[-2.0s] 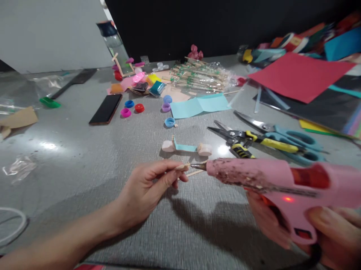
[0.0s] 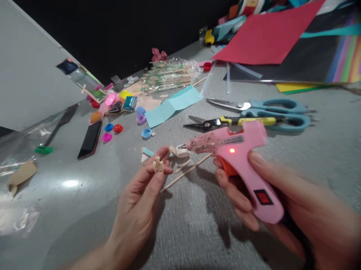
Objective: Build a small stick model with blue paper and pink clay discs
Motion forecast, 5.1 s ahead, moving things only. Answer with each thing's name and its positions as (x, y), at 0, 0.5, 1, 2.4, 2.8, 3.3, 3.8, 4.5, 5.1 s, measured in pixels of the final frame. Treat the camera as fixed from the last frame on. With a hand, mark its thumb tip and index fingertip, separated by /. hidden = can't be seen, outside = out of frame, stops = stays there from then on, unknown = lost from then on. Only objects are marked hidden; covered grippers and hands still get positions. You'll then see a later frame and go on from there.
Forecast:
pink hot glue gun: (237, 154) (103, 165) (100, 173) stops
small panel of glued wooden sticks: (159, 165) (99, 203) hidden (183, 150) (182, 147) (181, 148) (181, 149) (184, 148) (180, 149)
right hand: (247, 155)/(224, 183) (42, 210)/(90, 195) (92, 197)/(100, 194) (192, 144)/(190, 151) (193, 143)/(192, 150) (194, 141)/(192, 150) (191, 142)/(190, 150) (188, 140)/(188, 139) (186, 149)/(193, 153)

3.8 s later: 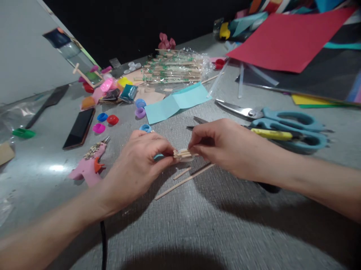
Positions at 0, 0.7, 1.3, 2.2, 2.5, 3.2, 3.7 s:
left hand: (179, 158)/(175, 158) (181, 159)/(175, 158) (179, 159)/(175, 161) (176, 170)/(168, 142) (154, 173)/(151, 151) (131, 159)/(133, 149) (109, 181)/(116, 181)
right hand: (195, 148)/(194, 157) (193, 146)/(193, 144) (188, 155)/(196, 160) (200, 147)/(199, 141) (192, 161)/(187, 147) (195, 140)/(194, 134) (187, 180)/(194, 185)

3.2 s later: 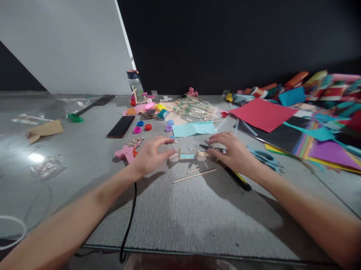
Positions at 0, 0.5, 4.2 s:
left hand: (174, 148)/(174, 144) (169, 152)/(169, 155) (105, 121)/(102, 117)
right hand: (209, 148)/(209, 145) (202, 168)/(204, 175) unknown

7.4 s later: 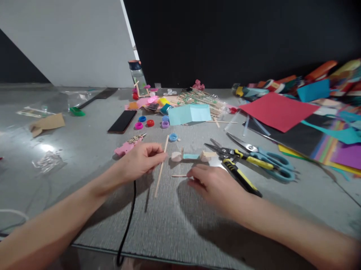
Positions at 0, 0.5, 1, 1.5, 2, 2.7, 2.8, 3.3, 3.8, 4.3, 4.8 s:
light blue paper sheet: (190, 114) (190, 114) (190, 114) (190, 114) (190, 114) (190, 114) (190, 114) (190, 114) (190, 114) (189, 117) (226, 128)
long wooden stick: (162, 166) (156, 163) (150, 160) stops
short wooden stick: (180, 175) (186, 154) (184, 151) (183, 147) (183, 147) (203, 182) (200, 181) (201, 186) (197, 185) (191, 185) (201, 186)
left hand: (169, 155)/(157, 163) (174, 152)/(174, 148) (183, 145)/(180, 148) (184, 143)/(176, 143) (184, 143)/(176, 142) (202, 171)/(196, 177) (204, 174)/(199, 180) (202, 186)/(198, 189) (193, 186)/(189, 189) (187, 185)/(186, 189) (199, 192)/(196, 195)
right hand: (191, 181)/(190, 183) (191, 162)/(192, 168) (187, 147)/(189, 152) (187, 143)/(188, 150) (188, 142)/(187, 148) (205, 178)/(211, 191) (204, 182)/(209, 195) (251, 142)/(249, 148) (230, 125)/(231, 126) (194, 106)/(196, 101) (240, 115)/(241, 123)

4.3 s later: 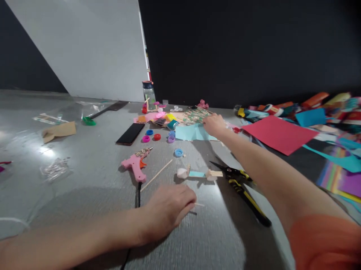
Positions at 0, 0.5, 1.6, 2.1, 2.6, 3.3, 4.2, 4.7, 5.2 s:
light blue paper sheet: (195, 133) (235, 150) (226, 198) (235, 203) (231, 182) (209, 185) (193, 155) (190, 149) (162, 130)
short wooden stick: (198, 205) (212, 208) (223, 208) (219, 206) (184, 170) hidden hidden hidden hidden
blue-handled scissors: (269, 176) (269, 176) (269, 176) (269, 176) (269, 176) (269, 176) (266, 174) (274, 150) (230, 201)
left hand: (194, 204)/(192, 209) (211, 214)/(207, 217) (221, 213)/(220, 215) (216, 210)/(218, 211) (192, 180)/(190, 183) unknown
right hand: (200, 124)/(202, 119) (247, 138)/(249, 145) (256, 199)/(264, 217) (264, 203)/(270, 219) (261, 191)/(265, 203) (252, 191)/(256, 202) (272, 179)/(279, 183) (275, 161)/(280, 164) (225, 222)/(221, 220)

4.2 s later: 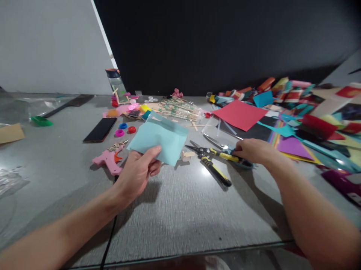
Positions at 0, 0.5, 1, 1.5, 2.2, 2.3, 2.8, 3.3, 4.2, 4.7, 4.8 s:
light blue paper sheet: (160, 140) (155, 134) (120, 117) (139, 129) (136, 135) (136, 135) (136, 137) (136, 138) (141, 139) (140, 137) (135, 132)
blue-handled scissors: (230, 150) (231, 128) (193, 172) (187, 178) (188, 177) (187, 177) (187, 177) (187, 178) (186, 177) (188, 177) (191, 181)
left hand: (165, 147)/(149, 159) (161, 139)/(148, 155) (131, 122)/(137, 139) (149, 134)/(156, 150) (158, 143)/(167, 150) (158, 143)/(166, 148) (158, 144)/(166, 153) (157, 144)/(166, 155) (160, 147)/(168, 158) (156, 145)/(160, 152) (151, 140)/(152, 145)
right hand: (234, 153)/(239, 155) (232, 137)/(235, 139) (188, 189)/(189, 191) (177, 189)/(186, 195) (177, 188)/(187, 194) (177, 188)/(188, 194) (176, 190)/(186, 196) (175, 194)/(188, 197) (174, 191)/(190, 200) (180, 190)/(191, 201) (184, 194)/(194, 201)

